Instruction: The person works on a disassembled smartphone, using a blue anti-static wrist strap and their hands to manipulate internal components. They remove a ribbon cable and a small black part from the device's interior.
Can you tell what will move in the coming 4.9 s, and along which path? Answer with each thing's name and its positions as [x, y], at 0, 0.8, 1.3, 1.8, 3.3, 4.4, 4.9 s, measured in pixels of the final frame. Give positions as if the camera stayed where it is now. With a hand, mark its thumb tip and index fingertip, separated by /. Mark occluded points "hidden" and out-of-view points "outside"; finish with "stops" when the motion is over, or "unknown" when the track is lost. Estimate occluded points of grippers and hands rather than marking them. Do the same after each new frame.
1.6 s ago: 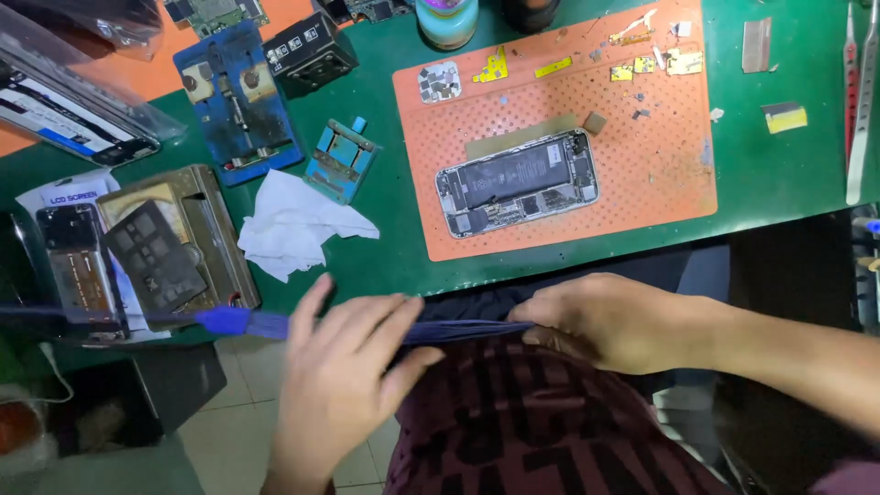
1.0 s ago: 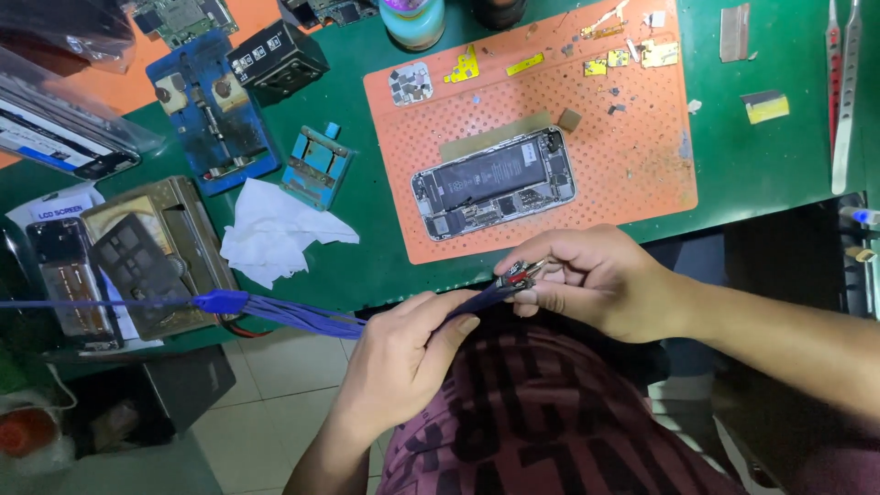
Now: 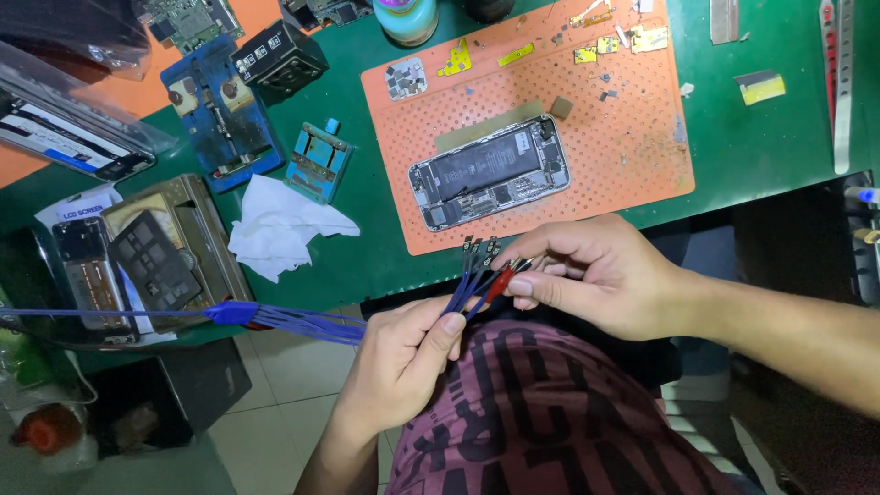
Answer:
opened smartphone with exposed battery: [490, 173] [490, 173] [490, 173] [490, 173] [494, 166] [485, 189] [480, 192]
blue multi-lead power cable: [261, 316] [269, 312] [272, 315] [259, 282] [226, 283] [241, 280] [242, 276]
left hand: [456, 314]/[463, 342] [458, 318]/[487, 306] [467, 327]/[494, 308] [486, 421]/[506, 351] [392, 271]/[396, 254] [433, 240]/[440, 224] [453, 217]/[458, 205]
right hand: [523, 286]/[498, 268] [534, 258]/[509, 261] [523, 268]/[516, 264] [531, 272]/[528, 276] [430, 264]/[398, 227] [495, 257]/[488, 218] [497, 255]/[482, 222]

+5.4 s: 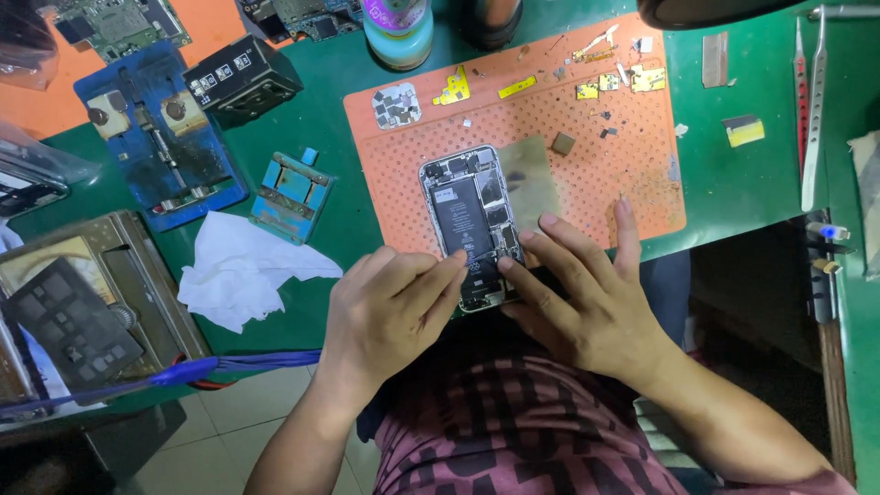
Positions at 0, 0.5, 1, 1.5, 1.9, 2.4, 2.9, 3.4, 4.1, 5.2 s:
opened smartphone with exposed battery: [472, 228] [472, 230] [474, 229] [474, 228] [474, 228] [469, 235] [473, 260] [482, 243] [505, 253] [519, 253]
blue multi-lead power cable: [220, 364] [216, 365] [217, 362] [218, 362] [218, 361] [216, 375] [207, 402] [213, 400] [231, 416] [239, 416]
left hand: [459, 271]/[462, 261] [458, 265]/[458, 255] [464, 273]/[468, 258] [464, 269]/[465, 264] [465, 269]/[463, 263] [458, 270]/[463, 267] [459, 314]/[463, 303] [467, 304]/[474, 295] [491, 294]/[496, 283] [493, 252]/[452, 167]
right hand: [500, 305]/[501, 264] [492, 309]/[491, 267] [498, 301]/[490, 271] [503, 304]/[507, 260] [498, 305]/[500, 257] [493, 309]/[498, 257] [497, 334]/[503, 282] [499, 320]/[509, 263] [514, 331]/[526, 276] [543, 335]/[571, 287]

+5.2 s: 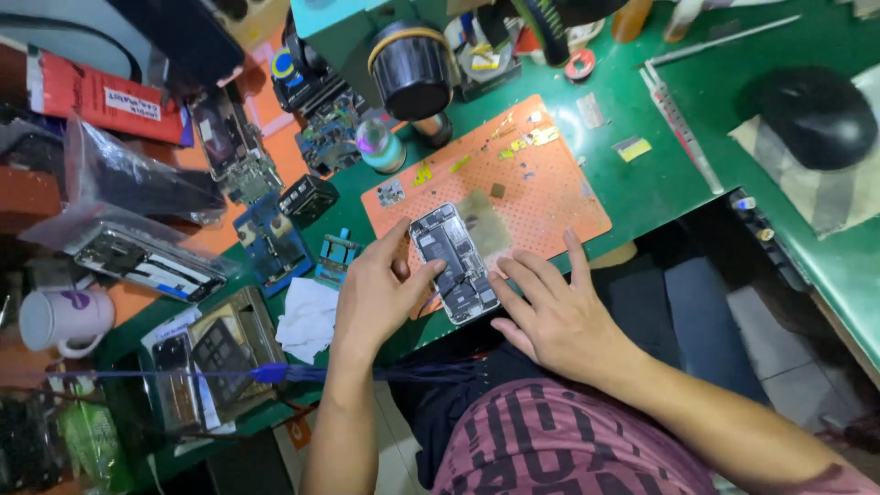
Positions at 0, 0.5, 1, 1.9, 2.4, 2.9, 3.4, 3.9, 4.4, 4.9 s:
opened smartphone with exposed battery: [455, 263] [446, 278] [447, 276] [428, 284] [425, 294] [420, 297] [445, 285] [451, 286] [451, 286] [431, 270]
blue multi-lead power cable: [289, 373] [281, 381] [270, 397] [270, 380] [269, 377] [268, 380] [290, 377] [295, 376] [297, 376] [283, 381]
left hand: [439, 265]/[412, 221] [435, 280]/[399, 238] [400, 299]/[382, 245] [422, 282]/[417, 264] [397, 272]/[407, 270] [389, 267]/[408, 271] [410, 258]/[416, 292] [414, 263]/[418, 295] [416, 260]/[422, 293] [432, 266]/[410, 242]
right hand: [492, 322]/[494, 279] [496, 320]/[486, 281] [483, 275]/[475, 248] [459, 292]/[451, 288] [453, 302]/[444, 300] [444, 294]/[430, 254] [471, 270]/[458, 241] [477, 266]/[469, 238] [475, 272]/[468, 245] [476, 248]/[460, 222]

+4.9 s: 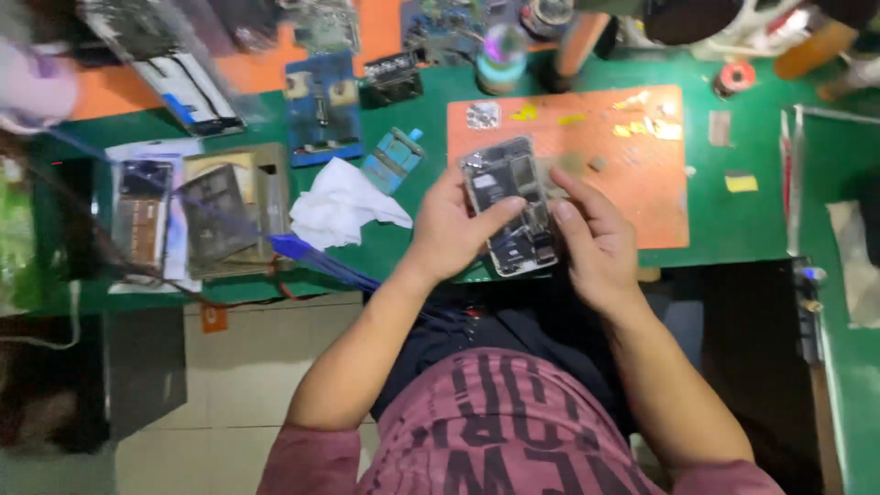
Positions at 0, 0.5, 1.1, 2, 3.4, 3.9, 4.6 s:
right hand: [570, 203]/[565, 170] [548, 222]/[542, 190] [535, 223]/[544, 203] [528, 239]/[537, 188] [536, 230]/[541, 180] [535, 232]/[541, 171] [531, 236]/[536, 170]

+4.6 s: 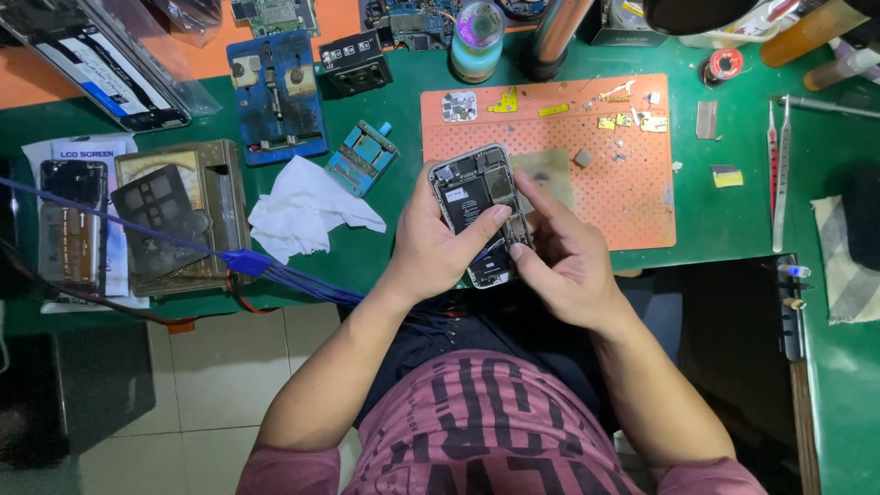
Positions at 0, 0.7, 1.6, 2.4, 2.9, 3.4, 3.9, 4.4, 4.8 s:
opened smartphone with exposed battery: [483, 216] [484, 217] [497, 203] [502, 200] [501, 204] [506, 207] [504, 206] stops
left hand: [501, 210]/[473, 175] [500, 212]/[472, 177] [492, 240]/[481, 226] [496, 240]/[487, 210] [481, 215]/[489, 216] [494, 215]/[499, 210] [490, 220]/[481, 230] [497, 228]/[503, 222] [507, 232]/[516, 220]
right hand: [512, 245]/[515, 172] [513, 247]/[518, 180] [525, 228]/[531, 172] [513, 245]/[536, 172] [515, 245]/[536, 173] [515, 236]/[538, 175] [536, 222]/[539, 177] [539, 224]/[538, 174] [541, 231]/[540, 171]

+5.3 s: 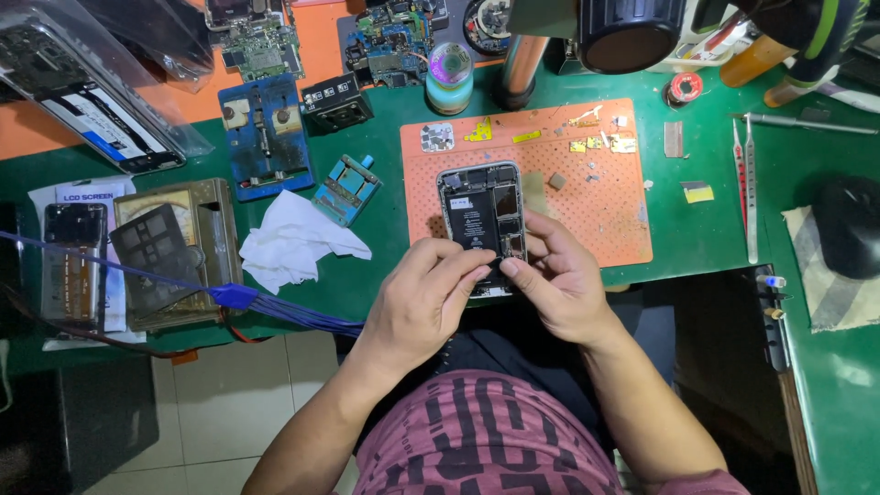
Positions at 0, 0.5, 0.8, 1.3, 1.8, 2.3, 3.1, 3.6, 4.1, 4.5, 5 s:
opened smartphone with exposed battery: [483, 230] [485, 235] [493, 239] [491, 241] [504, 248] [484, 239] [483, 249] [478, 249] [486, 257] [489, 257] [476, 244]
blue multi-lead power cable: [256, 301] [255, 301] [257, 300] [252, 305] [242, 320] [245, 310] [260, 311] [259, 306] [260, 308] [262, 307] [261, 318]
left hand: [482, 267]/[493, 256] [483, 270]/[492, 262] [486, 272]/[474, 260] [495, 266]/[475, 256] [502, 279]/[478, 262] [478, 238]/[467, 241] [473, 217]/[476, 212] [457, 205]/[469, 223] [459, 210]/[466, 231] [463, 207]/[468, 232] [439, 217]/[453, 230]
right hand: [506, 265]/[509, 208] [506, 262]/[506, 224] [510, 263]/[509, 230] [508, 261]/[505, 228] [516, 261]/[516, 223] [502, 259]/[494, 219] [523, 259]/[524, 200] [512, 262]/[510, 207] [518, 260]/[515, 210] [522, 260]/[517, 210] [543, 256]/[542, 198]

